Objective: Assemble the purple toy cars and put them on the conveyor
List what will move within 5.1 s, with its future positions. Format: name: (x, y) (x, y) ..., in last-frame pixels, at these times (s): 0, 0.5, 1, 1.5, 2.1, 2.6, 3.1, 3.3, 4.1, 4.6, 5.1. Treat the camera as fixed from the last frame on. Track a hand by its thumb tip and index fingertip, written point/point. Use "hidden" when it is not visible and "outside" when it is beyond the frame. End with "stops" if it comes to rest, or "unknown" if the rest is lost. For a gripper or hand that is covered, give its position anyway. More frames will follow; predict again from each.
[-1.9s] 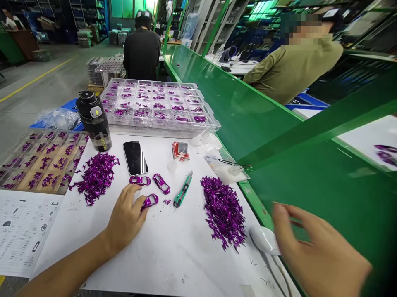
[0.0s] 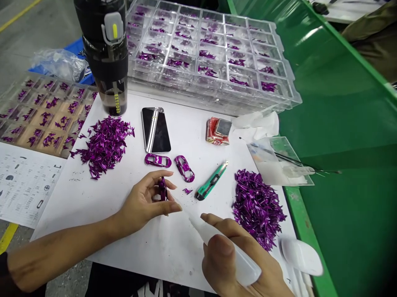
purple toy car shell: (163, 189) (163, 188) (163, 195) (163, 196) (152, 183) (159, 189) (160, 184) (159, 183) (167, 197) (161, 197) (164, 195)
white glue bottle: (228, 252) (250, 254) (203, 155) (203, 150) stops
thin metal needle tool: hidden hidden hidden hidden hidden hidden hidden hidden hidden (338, 173) (249, 183)
tiny purple car part: hidden hidden hidden (131, 131) (172, 165) (169, 178) (170, 183) (161, 182) hidden hidden hidden
left hand: (182, 207)/(173, 175) (179, 205)/(172, 174) (175, 205)/(173, 189) (176, 212)/(173, 195) (165, 185)/(160, 168) (170, 190)/(165, 168) (171, 191)/(166, 173) (168, 192)/(165, 174) (176, 203)/(170, 169) (163, 199)/(171, 189) (159, 199)/(171, 191)
right hand: (205, 230)/(208, 248) (218, 226)/(202, 223) (196, 153)/(209, 157) (132, 132)/(134, 132) (174, 165)/(171, 161) (175, 187)/(166, 175) (173, 188)/(169, 177) (165, 189)/(162, 179) (184, 192)/(176, 177) (352, 167)/(352, 152) unknown

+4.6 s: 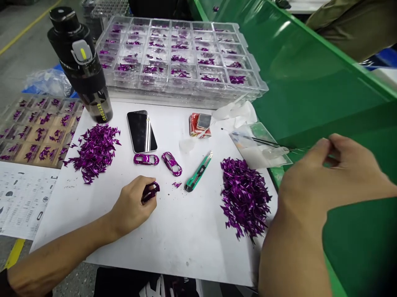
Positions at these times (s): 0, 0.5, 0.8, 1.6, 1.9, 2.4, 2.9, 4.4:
thin metal needle tool: (301, 149) (222, 168) (166, 181) (164, 180) (223, 168) (321, 149) hidden hidden
left hand: (152, 194)/(158, 184) (149, 194)/(159, 186) (149, 194)/(159, 185) (154, 193)/(154, 182) (154, 194)/(155, 187) (161, 199)/(163, 190) (163, 202)/(164, 182) (156, 195)/(156, 167)

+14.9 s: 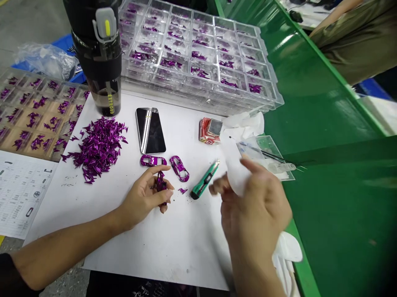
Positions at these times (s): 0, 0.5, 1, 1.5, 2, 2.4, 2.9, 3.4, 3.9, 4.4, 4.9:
purple toy car shell: (161, 186) (165, 191) (164, 198) (164, 197) (163, 198) (164, 198) (167, 196) (166, 196) (165, 197) (172, 208) outside
white glue bottle: (235, 165) (197, 151) stops
tiny purple car part: hidden hidden hidden hidden (221, 195) (220, 191) (173, 188) (171, 186) hidden hidden hidden
left hand: (176, 192)/(170, 169) (181, 194)/(174, 174) (181, 206)/(175, 181) (181, 203)/(175, 180) (176, 202)/(171, 181) (174, 193)/(170, 179) (168, 180)/(169, 174) (168, 179)/(169, 177) (170, 183)/(171, 181) (177, 208)/(180, 183) outside/(165, 294)
right hand: (235, 167)/(227, 161) (231, 186)/(228, 184) (226, 209)/(222, 204) (226, 204)/(224, 198) (227, 197)/(218, 192) (220, 200)/(221, 193) (178, 196)/(173, 193) (175, 200)/(171, 188) (160, 194)/(164, 189) (167, 209)/(172, 201) outside/(161, 291)

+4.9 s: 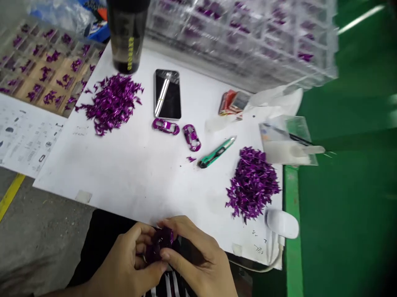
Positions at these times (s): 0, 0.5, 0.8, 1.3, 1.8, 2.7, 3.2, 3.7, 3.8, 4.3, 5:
purple toy car shell: (161, 243) (150, 229) (145, 231) (144, 227) (148, 236) (175, 149) (175, 147) (173, 146) (172, 150) (173, 153) (168, 150)
white glue bottle: (218, 124) (218, 124) (218, 124) (218, 124) (218, 124) (233, 202) (238, 194) (286, 181) (275, 128) (208, 106) hidden
left hand: (168, 261)/(161, 236) (158, 252)/(161, 234) (153, 249)/(152, 239) (152, 245)/(152, 232) (162, 279)/(176, 221) (200, 161)/(187, 137) (199, 158)/(187, 137) (193, 153)/(185, 136) (189, 151)/(184, 136) (196, 152)/(183, 145) (188, 150)/(184, 135)
right hand: (161, 245)/(161, 226) (156, 211)/(149, 200) (142, 179)/(142, 193) (138, 178)/(141, 195) (215, 119)/(234, 115) (228, 177)/(232, 203) (226, 174)/(222, 189) (232, 152)/(223, 160) (231, 135)/(227, 143) (176, 109)/(177, 118) (168, 105)/(168, 102)

